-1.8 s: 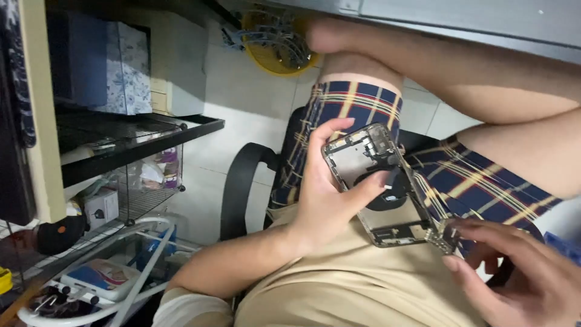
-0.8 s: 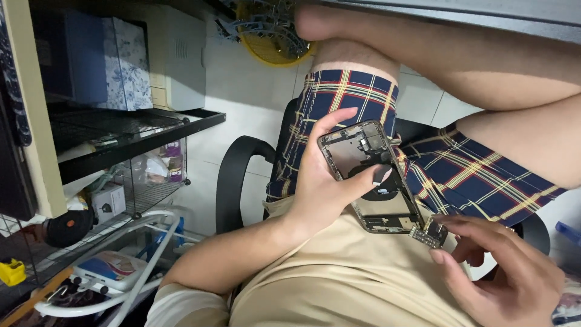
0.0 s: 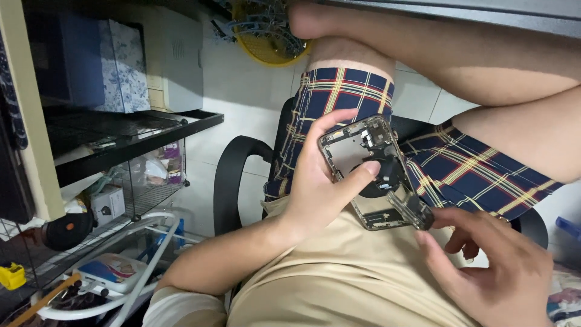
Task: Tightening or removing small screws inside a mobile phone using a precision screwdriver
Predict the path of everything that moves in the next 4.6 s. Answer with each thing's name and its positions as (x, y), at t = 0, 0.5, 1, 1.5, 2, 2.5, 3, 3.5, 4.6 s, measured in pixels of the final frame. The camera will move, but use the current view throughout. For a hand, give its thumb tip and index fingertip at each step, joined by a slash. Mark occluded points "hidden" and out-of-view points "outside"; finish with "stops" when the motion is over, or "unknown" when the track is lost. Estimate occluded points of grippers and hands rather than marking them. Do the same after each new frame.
phone logic board: (412, 208) (396, 184) (389, 177) (388, 176) (392, 179) (392, 177) (392, 176) (392, 170) (393, 167)
left hand: (375, 166)/(357, 113) (372, 173)/(359, 126) (368, 175)/(362, 124) (370, 177)/(364, 125) (367, 172)/(359, 122) (368, 175)/(360, 125) (368, 175)/(361, 126) (369, 174)/(358, 123) (366, 175)/(355, 125)
right hand: (420, 230)/(433, 220) (408, 205)/(416, 206) (398, 197)/(410, 194) (397, 194)/(410, 193) (400, 198)/(415, 197) (400, 195)/(416, 190) (399, 193)/(414, 192) (399, 189)/(417, 187) (397, 189)/(417, 184)

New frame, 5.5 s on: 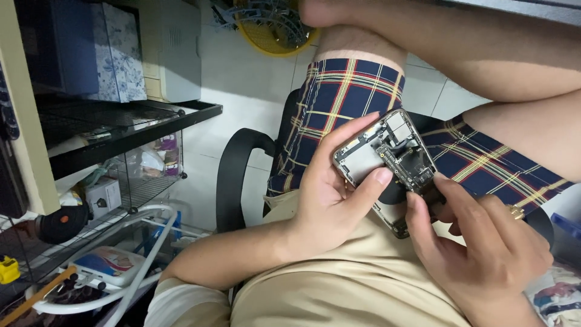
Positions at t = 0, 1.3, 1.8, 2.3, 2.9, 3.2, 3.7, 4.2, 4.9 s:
open phone housing: (389, 172) (384, 178) (381, 180) (380, 182) (380, 183) (381, 182) stops
phone logic board: (409, 166) (404, 172) (400, 176) (401, 178) (399, 178) (402, 175) stops
left hand: (386, 174)/(372, 118) (362, 157)/(376, 124) (359, 161)/(361, 144) (361, 163)/(356, 148) (360, 164)/(354, 152) (360, 165)/(358, 144) (366, 173)/(364, 146) (364, 171)/(362, 149) (363, 165)/(363, 140)
right hand: (417, 187)/(439, 177) (408, 197)/(430, 192) (409, 196)/(427, 193) (411, 197)/(427, 192) (408, 196)/(427, 192) (410, 193)/(430, 187) (413, 189)/(432, 184) (410, 191)/(432, 184) (403, 199)/(441, 189)

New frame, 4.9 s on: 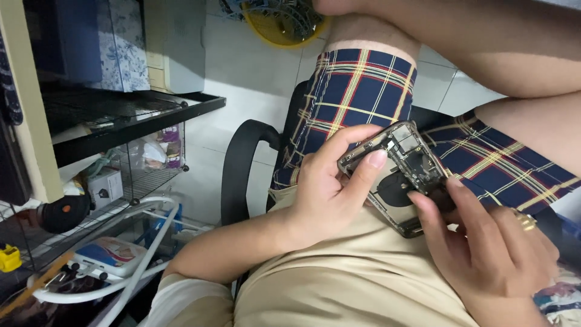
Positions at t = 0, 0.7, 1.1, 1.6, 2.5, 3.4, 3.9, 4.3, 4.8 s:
open phone housing: (399, 177) (394, 175) (394, 179) (393, 187) (415, 221) (400, 205) (404, 214) (412, 216) (413, 218)
phone logic board: (415, 166) (408, 160) (409, 168) (410, 172) (419, 201) (425, 197) (426, 208) (437, 212) (442, 216)
left hand: (377, 157)/(377, 131) (372, 140)/(372, 121) (373, 145)/(375, 124) (408, 190)/(383, 130) (436, 276)/(426, 138) (426, 211)/(419, 147) (416, 202)/(404, 175) (434, 211)/(417, 201) (438, 214)/(411, 204)
right hand: (414, 194)/(454, 184) (449, 194)/(452, 192) (439, 203)/(430, 199) (426, 209)/(427, 208) (435, 213)/(433, 191) (439, 222)/(441, 199) (439, 224)/(438, 222) (446, 227)/(434, 218) (443, 227)/(439, 228)

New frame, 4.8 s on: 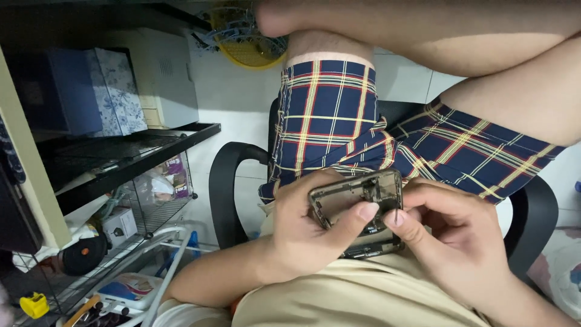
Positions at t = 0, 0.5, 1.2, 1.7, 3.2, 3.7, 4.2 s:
open phone housing: (359, 213) (354, 217) (354, 213) (355, 210) hidden hidden (420, 223)
left hand: (368, 205)/(351, 199) (376, 211)/(347, 200) (375, 207)/(348, 189) (375, 202)/(345, 192) (402, 178)/(400, 180) (295, 157)/(301, 155) (421, 243)/(396, 230)
right hand: (390, 216)/(391, 218) (389, 223)/(383, 221) (389, 221)/(385, 223) (383, 217)/(377, 213) (310, 134)/(321, 132) (306, 128)/(311, 122) unknown

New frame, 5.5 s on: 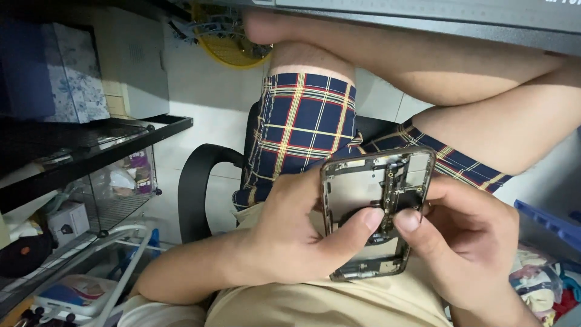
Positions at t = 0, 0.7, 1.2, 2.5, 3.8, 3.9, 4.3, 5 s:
open phone housing: (374, 213) (361, 225) (360, 221) (347, 202) (324, 173) (332, 169) (331, 173) (329, 176)
phone logic board: (399, 202) (387, 212) (386, 208) (366, 194) (348, 170) (347, 170) (350, 173) (346, 176)
left hand: (373, 212)/(367, 185) (368, 220)/(370, 213) (367, 216)/(361, 206) (368, 185)/(331, 179) (342, 152)/(318, 142) (340, 152)/(317, 142) (346, 159)/(317, 147) (346, 160)/(304, 158)
right hand: (400, 212)/(394, 203) (390, 225)/(386, 226) (386, 223)/(389, 232) (400, 217)/(387, 180) (380, 187)/(389, 190) (383, 189)/(398, 189) (373, 196)/(381, 163) (374, 192)/(378, 167)

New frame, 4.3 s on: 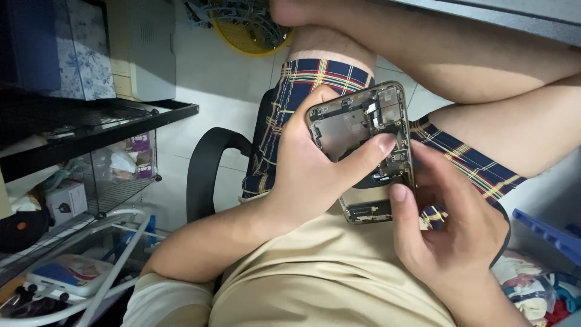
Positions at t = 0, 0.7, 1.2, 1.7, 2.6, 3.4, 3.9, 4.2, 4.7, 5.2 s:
open phone housing: (366, 153) (363, 157) (371, 160) (378, 169) (386, 185) (388, 194) (392, 200) (390, 201) (381, 195) (381, 200)
phone logic board: (391, 152) (388, 154) (396, 152) (405, 159) (413, 177) (414, 188) (416, 193) (414, 195) (407, 185) (406, 189)
left hand: (389, 136)/(357, 123) (389, 137)/(343, 134) (394, 159)/(363, 130) (389, 185)/(362, 107) (392, 210)/(381, 116) (389, 208)/(395, 146) (385, 215)/(402, 163) (386, 220)/(399, 163) (383, 204)/(386, 126) (384, 211)/(389, 130)
right hand: (405, 181)/(417, 147) (405, 177)/(412, 152) (415, 183)/(421, 157) (417, 193)/(428, 159) (408, 204)/(411, 179) (401, 215)/(410, 177) (402, 213)/(404, 187) (399, 218)/(402, 195) (404, 215)/(407, 170) (404, 217)/(408, 176)

